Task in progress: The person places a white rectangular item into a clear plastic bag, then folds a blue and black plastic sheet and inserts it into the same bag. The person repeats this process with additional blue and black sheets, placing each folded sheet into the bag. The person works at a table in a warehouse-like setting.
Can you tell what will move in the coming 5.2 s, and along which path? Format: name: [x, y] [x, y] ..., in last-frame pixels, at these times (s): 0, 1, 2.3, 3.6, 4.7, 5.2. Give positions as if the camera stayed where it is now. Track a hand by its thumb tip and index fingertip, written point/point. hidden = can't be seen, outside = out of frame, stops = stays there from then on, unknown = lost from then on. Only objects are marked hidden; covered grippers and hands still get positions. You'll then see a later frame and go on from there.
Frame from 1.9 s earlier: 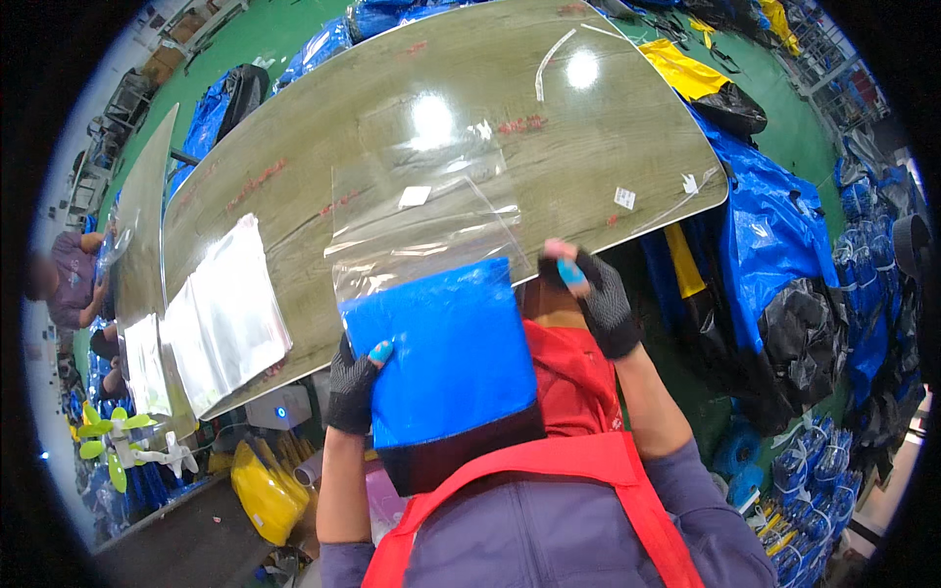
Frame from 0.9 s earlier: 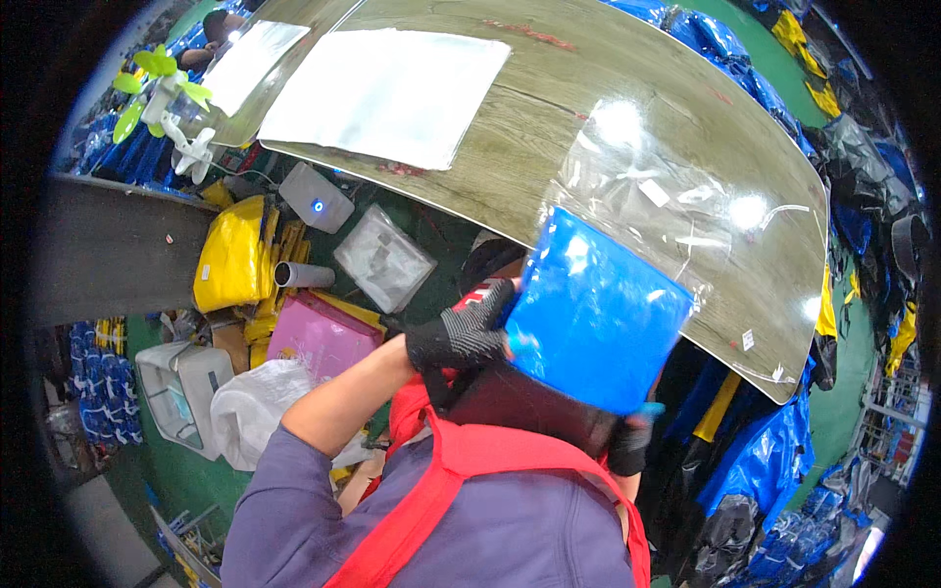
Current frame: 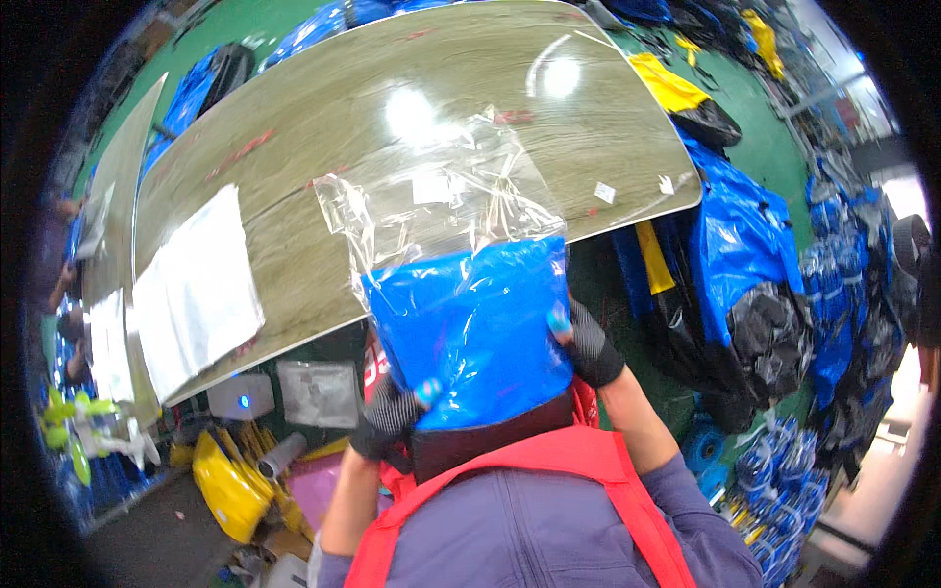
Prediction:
folded blue and black plastic sheet: [473, 353] [451, 349] [495, 400] [477, 346] [512, 352] [500, 350]
clear plastic bag: [453, 265] [433, 286] [488, 392] [480, 370] [511, 377] [500, 373]
left hand: [419, 383]/[410, 346] [393, 369]/[387, 342] [388, 378]/[403, 341] [407, 343]/[418, 311] [477, 376]/[481, 348] [445, 331]/[442, 322]
right hand: [530, 347]/[518, 319] [520, 360]/[496, 322] [554, 261]/[515, 234] [474, 307]/[476, 244] [532, 308]/[516, 217] [525, 308]/[491, 243]

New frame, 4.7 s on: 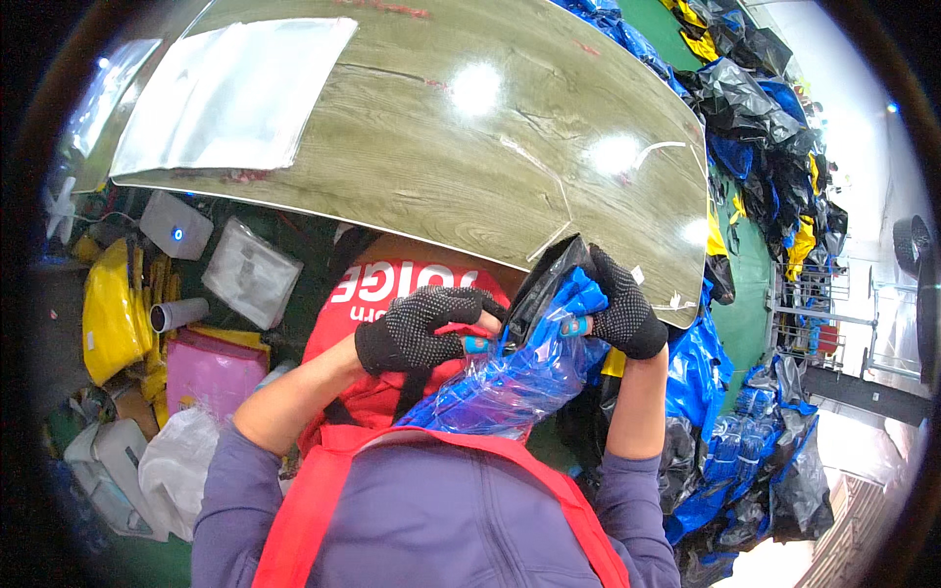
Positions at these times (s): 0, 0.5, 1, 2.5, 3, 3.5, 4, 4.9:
folded blue and black plastic sheet: [515, 353] [516, 346] [477, 316] [487, 304] [557, 305] [462, 300] [491, 302] [508, 275]
clear plastic bag: [500, 375] [504, 367] [474, 323] [501, 260] [570, 282] [474, 272] [501, 277] [512, 263]
left hand: [475, 357]/[493, 334] [479, 299]/[483, 289] [446, 238]/[450, 202] [535, 44]/[525, 49] [581, 147]/[577, 138] [452, 163]/[444, 167] [476, 110]/[489, 126] [420, 119]/[440, 130]
right hand: [559, 328]/[577, 247] [567, 325]/[556, 253] [559, 283]/[565, 243] [621, 146]/[612, 142] [654, 134]/[642, 105] [567, 223]/[558, 229] [554, 158]/[554, 136] [638, 224]/[608, 204]

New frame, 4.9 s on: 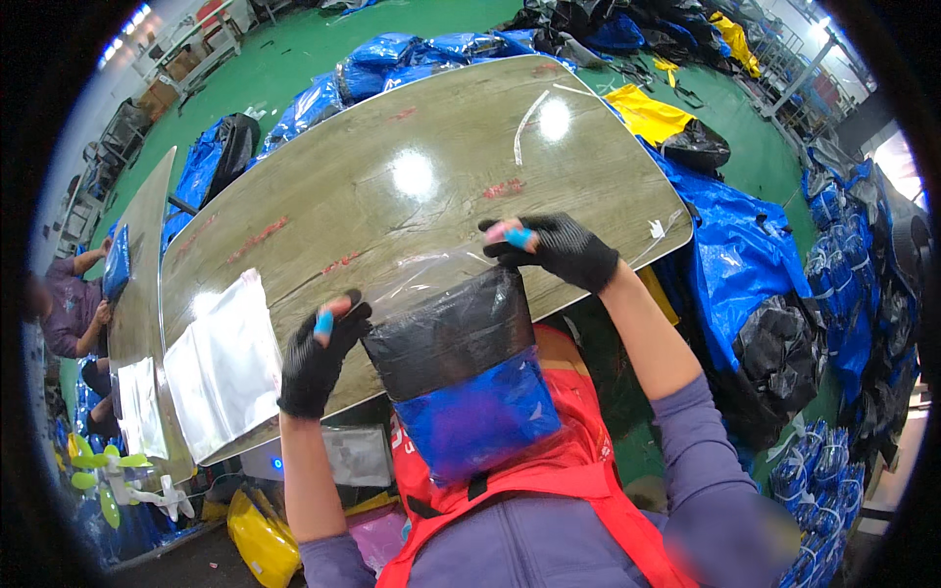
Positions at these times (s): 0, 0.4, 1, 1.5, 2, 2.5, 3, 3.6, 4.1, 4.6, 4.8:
folded blue and black plastic sheet: [463, 370] [474, 394] [415, 104] hidden hidden hidden hidden hidden hidden hidden hidden
clear plastic bag: [459, 360] [475, 392] [413, 101] hidden hidden hidden hidden hidden hidden hidden hidden
blue and black plastic sheet with straps: [753, 287] [753, 287] [796, 292] [466, 256] [461, 286] [449, 280] [416, 242] [446, 307] [440, 325] [454, 283] [469, 260]
left hand: [325, 327]/[348, 312] [367, 349]/[360, 320] [311, 201]/[334, 186] [226, 257]/[235, 242] [243, 295]/[241, 293] [351, 320]/[354, 283] [598, 402]/[611, 361] [353, 500]/[351, 488] [316, 538]/[307, 518] [235, 279]/[242, 276] [269, 229]/[278, 233]
right hand: [525, 240]/[495, 244] [505, 334]/[486, 287] [712, 250]/[710, 244] [502, 453]/[470, 434] [635, 194]/[639, 192] [578, 145]/[596, 116] [512, 68]/[520, 46] [572, 196]/[574, 154] [574, 185]/[578, 153] [631, 201]/[654, 174] [653, 248]/[681, 253]

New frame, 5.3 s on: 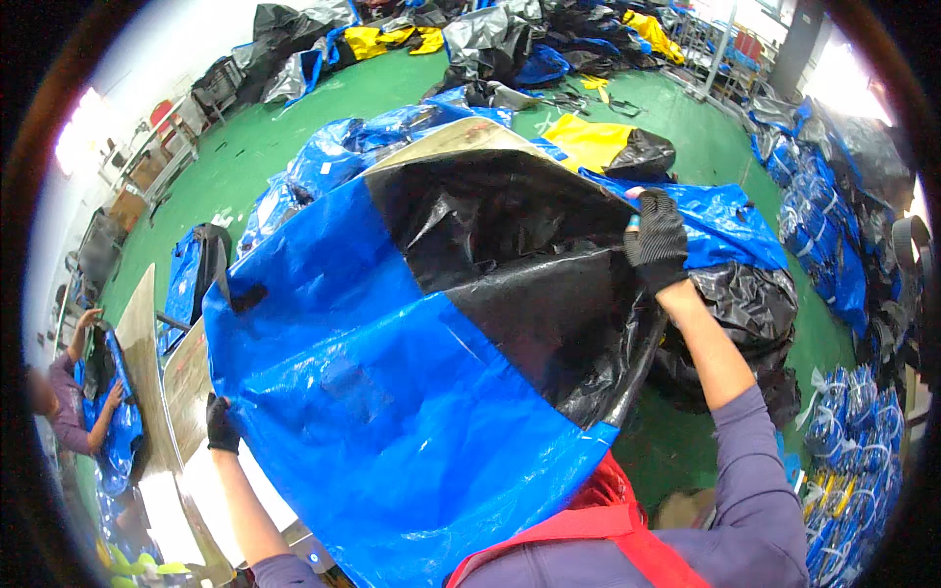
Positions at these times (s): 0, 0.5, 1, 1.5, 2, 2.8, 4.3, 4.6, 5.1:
blue and black plastic sheet with straps: [426, 353] [430, 344] [437, 342] [462, 383] [471, 376] [458, 353] [479, 350] [477, 357] [431, 379]
left hand: [225, 394]/[228, 379] [337, 330]/[303, 295] [469, 306]/[462, 272] [234, 392]/[207, 364] [368, 357]/[360, 328] [418, 439]/[442, 414] [510, 377]/[518, 340] [504, 406]/[503, 369] [286, 516]/[301, 506]
right hand: [631, 222]/[634, 204] [493, 207]/[477, 166] [460, 182]/[437, 172] [541, 303]/[515, 293] [502, 273]/[488, 231] [543, 294]/[550, 285] [565, 317]/[561, 290] [506, 274]/[515, 251] [505, 265]/[524, 246]

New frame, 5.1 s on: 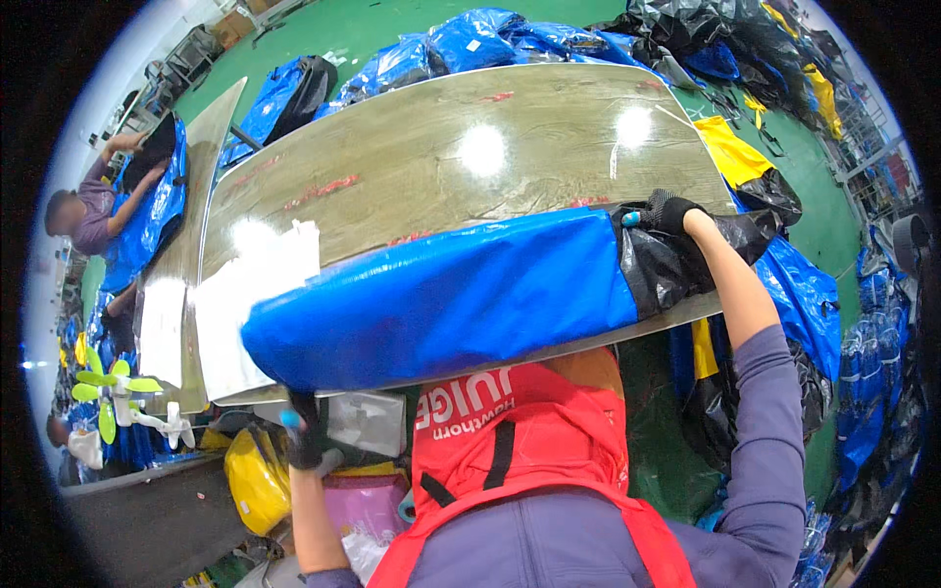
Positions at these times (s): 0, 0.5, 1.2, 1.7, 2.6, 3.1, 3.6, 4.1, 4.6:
blue and black plastic sheet with straps: [507, 294] [527, 293] [567, 287] [575, 284] [476, 298] [463, 299] [537, 272] [567, 273] [559, 278]
left hand: [292, 372]/[309, 365] [373, 325]/[354, 277] [597, 308]/[594, 246] [640, 303]/[631, 240] [488, 323]/[492, 272] [308, 304]/[297, 283] [458, 328]/[433, 239] [611, 297]/[621, 246] [577, 228]/[588, 197]
right hand: [623, 222]/[644, 213] [619, 238]/[650, 234] [680, 234]/[700, 231] [692, 287]/[698, 263] [512, 347]/[501, 282] [439, 287]/[446, 248] [472, 340]/[466, 319] [517, 372]/[508, 344] [576, 312]/[604, 253]

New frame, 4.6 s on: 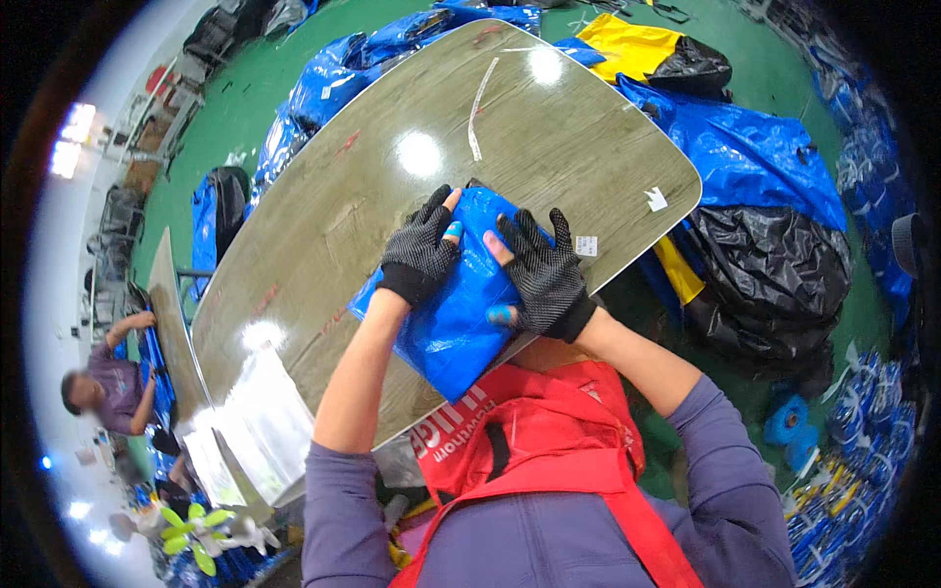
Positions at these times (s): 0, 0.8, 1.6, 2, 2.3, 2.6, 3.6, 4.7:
blue and black plastic sheet with straps: [463, 294] [481, 285] [531, 328] [447, 430] [449, 428] [456, 427] [490, 413] [495, 403]
clear plastic bag: hidden [274, 429] [353, 344] [356, 338] [360, 319] [378, 314] [432, 277] [451, 290]
thin translucent peel strip: hidden [509, 360] [561, 374] [443, 495] [443, 495] [443, 495] [443, 495] [483, 464]
left hand: [460, 234]/[459, 196] [285, 405]/[277, 403] [398, 352]/[389, 349] [388, 398]/[380, 395] [392, 407]/[372, 390] [367, 404]/[357, 392] [402, 388]/[397, 372] [447, 440]/[432, 414]
right hand: [494, 317]/[490, 249] [538, 270]/[527, 250] [567, 291]/[560, 262] [464, 313]/[469, 310] [456, 328]/[461, 320] [465, 335]/[479, 332] [524, 328]/[533, 332] [550, 390]/[555, 369]

